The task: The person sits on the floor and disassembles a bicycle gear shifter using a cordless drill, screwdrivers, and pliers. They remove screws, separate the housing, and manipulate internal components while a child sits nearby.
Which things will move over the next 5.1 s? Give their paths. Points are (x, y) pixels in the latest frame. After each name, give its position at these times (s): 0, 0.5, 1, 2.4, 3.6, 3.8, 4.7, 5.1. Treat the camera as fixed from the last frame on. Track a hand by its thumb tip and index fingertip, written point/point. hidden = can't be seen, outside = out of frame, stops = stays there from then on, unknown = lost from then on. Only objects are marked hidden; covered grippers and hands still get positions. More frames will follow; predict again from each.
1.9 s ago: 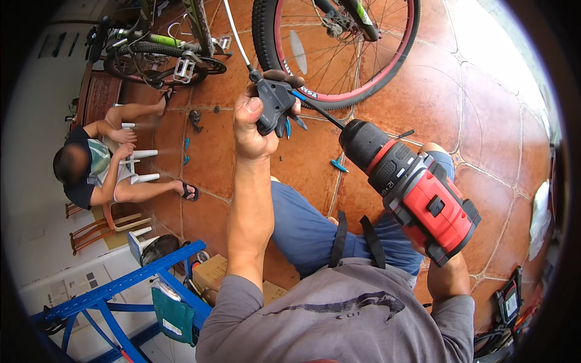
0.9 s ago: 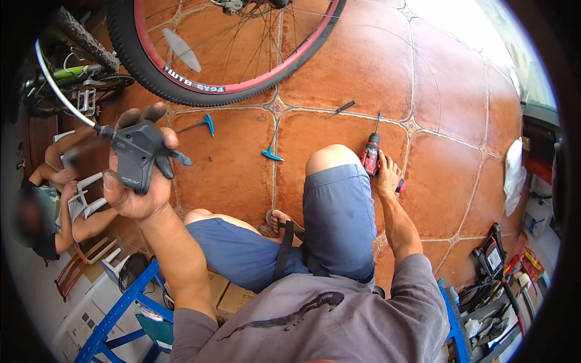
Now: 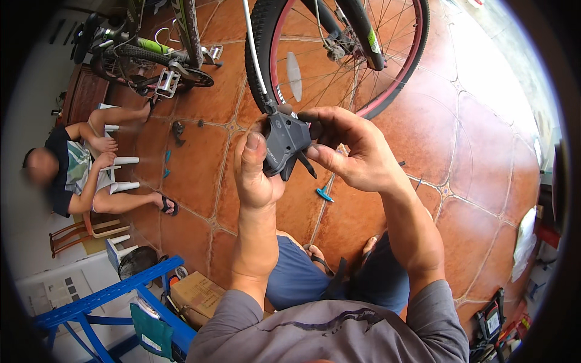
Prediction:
left hand: (243, 139)/(285, 110) (249, 149)/(279, 112) (238, 146)/(278, 112) (272, 137)/(277, 115) (271, 150)/(272, 119) (273, 150)/(277, 120) (277, 141)/(272, 116) (282, 138)/(273, 112)
right hand: (309, 152)/(301, 116) (302, 154)/(299, 124) (300, 153)/(296, 125) (306, 157)/(293, 113) (305, 147)/(298, 137) (306, 144)/(301, 135) (296, 136)/(294, 124) (301, 128)/(297, 120)

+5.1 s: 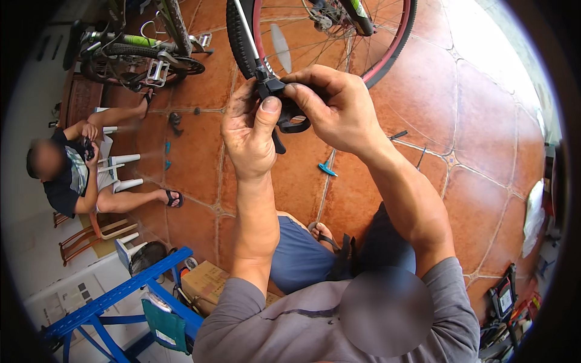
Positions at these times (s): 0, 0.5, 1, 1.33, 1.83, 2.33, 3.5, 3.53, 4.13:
black bicycle gear shifter: (282, 107) (281, 104) (285, 108) (288, 107) (293, 109) (295, 108) (285, 114) stops
left hand: (272, 100)/(262, 76) (272, 101)/(267, 76) (272, 101)/(264, 73) (272, 97)/(276, 77) (277, 92)/(282, 77) (275, 95)/(274, 80) (266, 98)/(273, 85) (266, 99)/(272, 85) (268, 99)/(267, 83)
right hand: (292, 88)/(287, 82) (289, 85)/(286, 78) (295, 84)/(290, 82) (295, 80)/(292, 82) (298, 79)/(296, 83) (295, 77)/(294, 85) (287, 80)/(287, 93) (287, 80)/(287, 94) (285, 92)/(278, 90)

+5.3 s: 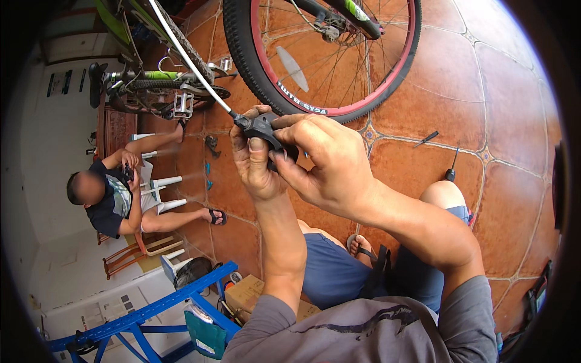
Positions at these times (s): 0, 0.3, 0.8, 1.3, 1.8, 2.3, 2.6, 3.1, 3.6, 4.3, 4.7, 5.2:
black bicycle gear shifter: (271, 138) (272, 140) (283, 133) (289, 129) (287, 135) (288, 139) (288, 134) (286, 131) (282, 135) (275, 133) (276, 129) (287, 131)
left hand: (255, 142)/(245, 115) (255, 144)/(252, 116) (268, 135)/(261, 111) (274, 127)/(266, 107) (273, 130)/(260, 112) (275, 131)/(263, 113) (275, 129)/(265, 113) (280, 130)/(269, 113) (278, 137)/(261, 120) (282, 131)/(261, 118) (285, 129)/(265, 115) (283, 133)/(268, 111)
right hand: (283, 157)/(289, 140) (288, 147)/(296, 132) (286, 124)/(285, 116) (291, 114)/(290, 113) (284, 114)/(278, 107) (263, 110)/(266, 110) (266, 109)/(268, 108) (268, 104)/(268, 102) (265, 110)/(265, 112) (271, 114)/(267, 109) (275, 105)/(269, 103) (273, 108)/(264, 102)

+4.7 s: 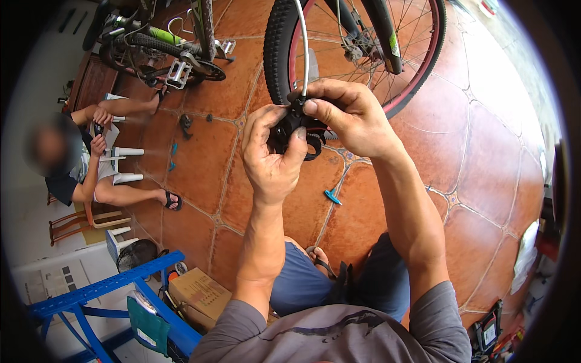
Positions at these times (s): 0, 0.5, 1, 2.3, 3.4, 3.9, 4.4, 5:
black bicycle gear shifter: (294, 130) (309, 136) (304, 138) (310, 137) (308, 135) (310, 141) (314, 140) (312, 130)
right hand: (305, 106)/(296, 101) (308, 109)/(297, 99) (307, 130)/(295, 103) (312, 125)/(302, 109) (312, 132)/(303, 113) (314, 133)/(305, 118) (309, 122)/(307, 111) (315, 138)/(308, 115)

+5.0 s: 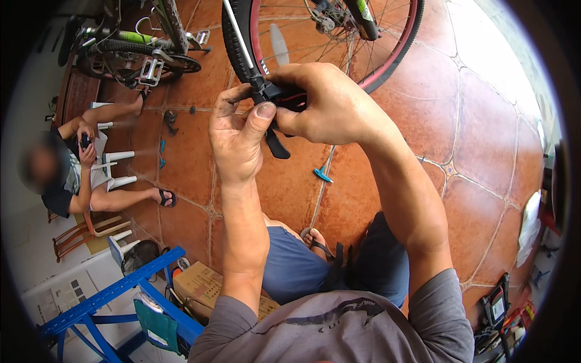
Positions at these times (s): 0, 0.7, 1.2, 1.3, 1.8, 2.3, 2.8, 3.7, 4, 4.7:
black bicycle gear shifter: (276, 105) (274, 110) (277, 106) (282, 106) (297, 95) (295, 97) (274, 80) hidden hidden hidden
small black screwdriver: hidden (392, 144) (392, 144) (392, 144) (379, 154) (374, 163) (383, 166) hidden hidden hidden
small black shifter cover: hidden (345, 70) hidden hidden hidden hidden (398, 136) (532, 226) hidden hidden
left hand: (263, 105)/(256, 84) (254, 103)/(245, 88) (256, 99)/(256, 83) (261, 99)/(258, 82) (283, 90)/(276, 73) (275, 89)/(277, 79) (273, 76)/(266, 65) (425, 117)/(406, 115) unknown
right hand: (278, 114)/(271, 91) (346, 72)/(336, 25) (393, 166)/(396, 149) (397, 157)/(398, 138) (384, 160)/(387, 154) (377, 170)/(383, 165) (394, 141)/(397, 138) (534, 216)/(528, 219) (545, 228)/(541, 233) unknown

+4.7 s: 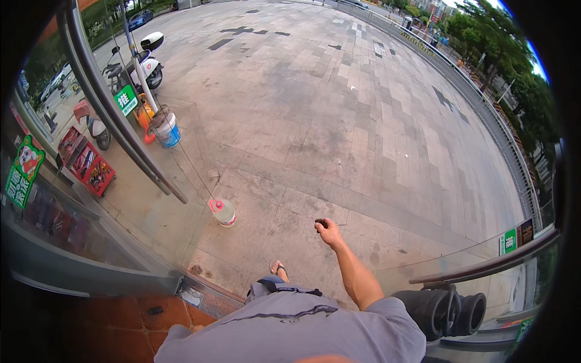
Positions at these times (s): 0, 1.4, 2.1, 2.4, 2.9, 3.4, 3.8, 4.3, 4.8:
small black shifter cover: (320, 222) (184, 111) (103, 128) (79, 128) hidden hidden hidden hidden hidden
red-handled screwdriver: hidden hidden (71, 139) (71, 139) (74, 142) (71, 128) (73, 142) (78, 151) (77, 136)
left hand: (203, 319)/(203, 320) (174, 141)/(175, 145) (125, 170)/(127, 173) (109, 162)/(111, 166) (102, 145)/(104, 148) (110, 145)/(113, 148) (109, 145)/(113, 148) (118, 140)/(121, 142) (95, 138)/(98, 143)
right hand: (315, 224)/(315, 221) (182, 111)/(182, 113) (102, 130)/(102, 131) (79, 129)/(78, 129) (76, 142)/(74, 143) (75, 126)/(74, 127) (75, 139)/(74, 141) (81, 147)/(80, 148) (79, 133)/(80, 136)

